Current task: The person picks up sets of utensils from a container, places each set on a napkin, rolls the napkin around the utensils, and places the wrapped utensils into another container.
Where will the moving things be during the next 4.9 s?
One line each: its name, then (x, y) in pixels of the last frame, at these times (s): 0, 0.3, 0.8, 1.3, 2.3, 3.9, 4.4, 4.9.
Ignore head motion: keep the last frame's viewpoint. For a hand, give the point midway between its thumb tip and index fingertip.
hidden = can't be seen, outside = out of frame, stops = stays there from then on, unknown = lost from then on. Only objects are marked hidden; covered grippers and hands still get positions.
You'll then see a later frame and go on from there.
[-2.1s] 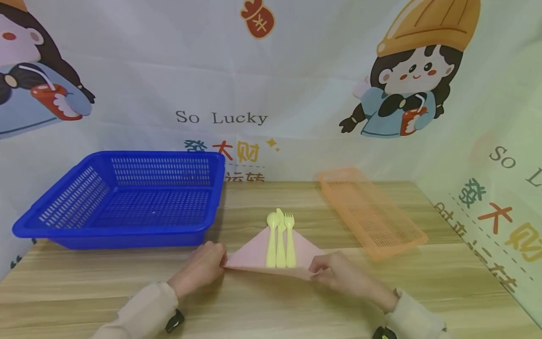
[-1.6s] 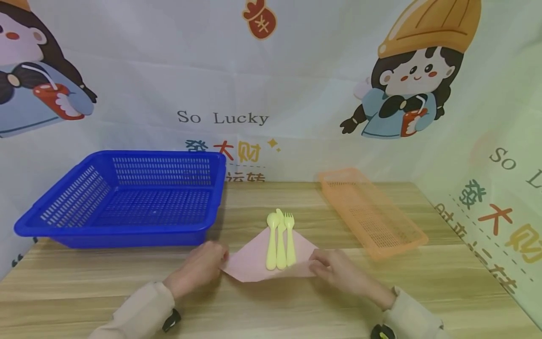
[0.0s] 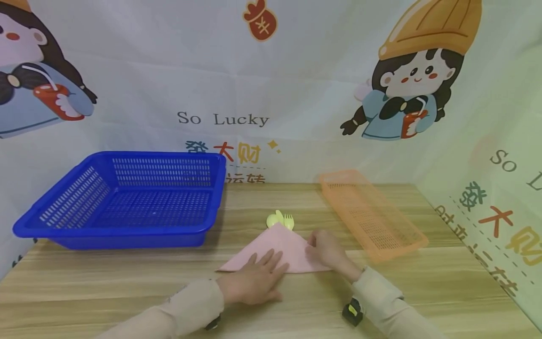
right hand: (300, 243) (299, 243) (287, 261) (289, 271) (326, 273) (267, 270) (274, 263) (297, 260)

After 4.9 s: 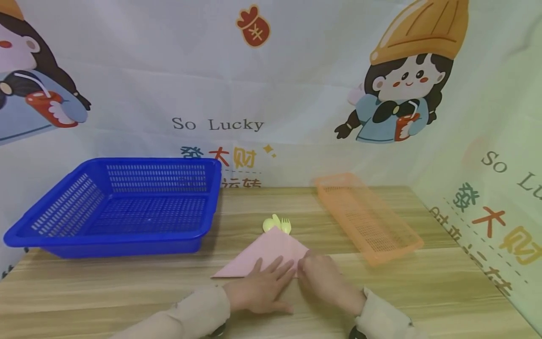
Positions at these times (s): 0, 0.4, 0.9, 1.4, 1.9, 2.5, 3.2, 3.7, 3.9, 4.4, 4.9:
pink napkin: (275, 251) (276, 251) (276, 250) (276, 251) (275, 250) (266, 244) (272, 241) (271, 247) (271, 250) stops
right hand: (294, 263) (293, 261) (297, 253) (300, 251) (289, 238) (274, 246) (261, 253) (263, 257) (268, 256) (279, 268) (276, 272)

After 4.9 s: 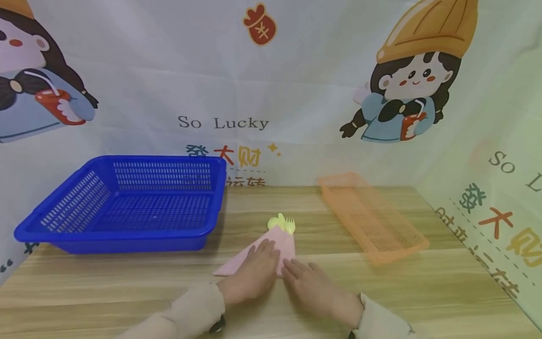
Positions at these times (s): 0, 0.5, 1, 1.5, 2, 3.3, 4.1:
left hand: (268, 258) (277, 277) (278, 277) (278, 278) (275, 276) (256, 272) (256, 261)
right hand: (280, 270) (281, 272) (284, 277) (281, 275) (277, 272) (265, 266) (268, 266)

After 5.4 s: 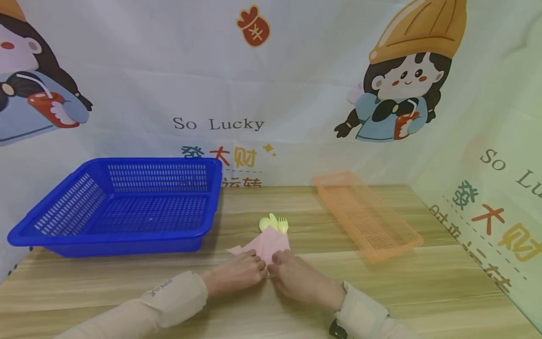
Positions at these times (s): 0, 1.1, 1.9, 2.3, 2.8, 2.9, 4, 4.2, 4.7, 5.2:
pink napkin: (269, 247) (276, 243) (272, 252) (273, 255) (275, 256) (275, 256) (277, 252) stops
left hand: (254, 265) (259, 245) (264, 231) (266, 243) (268, 246) (268, 244) (265, 258) stops
right hand: (267, 268) (260, 265) (267, 257) (270, 256) (278, 260) (278, 260) (280, 254) (280, 256) (277, 257) (274, 256)

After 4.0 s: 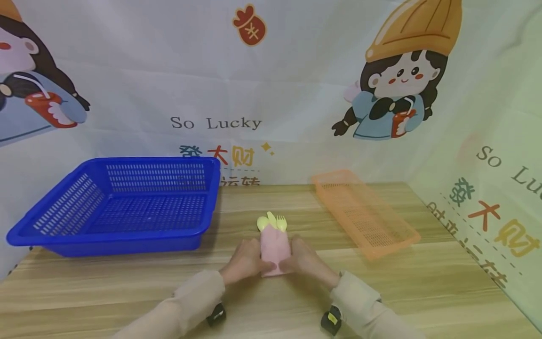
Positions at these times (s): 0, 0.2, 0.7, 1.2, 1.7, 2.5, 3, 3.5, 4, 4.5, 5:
pink napkin: (275, 250) (276, 250) (275, 251) (275, 249) (276, 236) (278, 224) (278, 225) (276, 223) (271, 218) stops
yellow spoon, knife and fork set: (272, 221) (272, 221) (272, 221) (273, 218) (277, 196) (278, 180) (279, 181) (275, 179) (268, 174) (266, 177) (260, 179)
left hand: (263, 256) (264, 257) (265, 259) (264, 259) (263, 245) (269, 234) (274, 235) (272, 231) (267, 226) (268, 229) (269, 223)
right hand: (279, 252) (278, 254) (275, 255) (273, 254) (276, 239) (276, 230) (275, 231) (276, 229) (277, 232) stops

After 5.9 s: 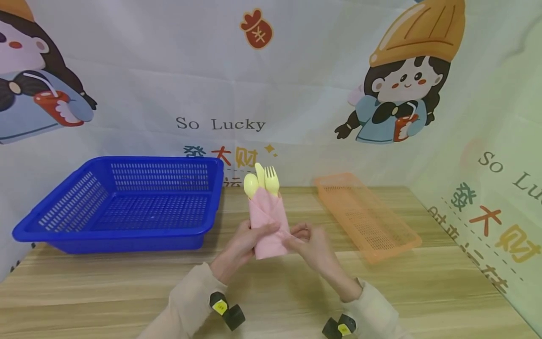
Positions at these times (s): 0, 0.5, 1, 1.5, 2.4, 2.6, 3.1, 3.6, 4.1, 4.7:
yellow spoon, knife and fork set: (262, 182) (270, 185) (272, 181) (264, 179) (253, 175) (253, 175) (259, 176) (264, 178) stops
left hand: (271, 220) (275, 227) (274, 235) (271, 231) (271, 225) (270, 225) (270, 228) stops
right hand: (279, 233) (269, 244) (271, 238) (280, 233) (281, 228) (282, 228) (283, 230) (282, 235) stops

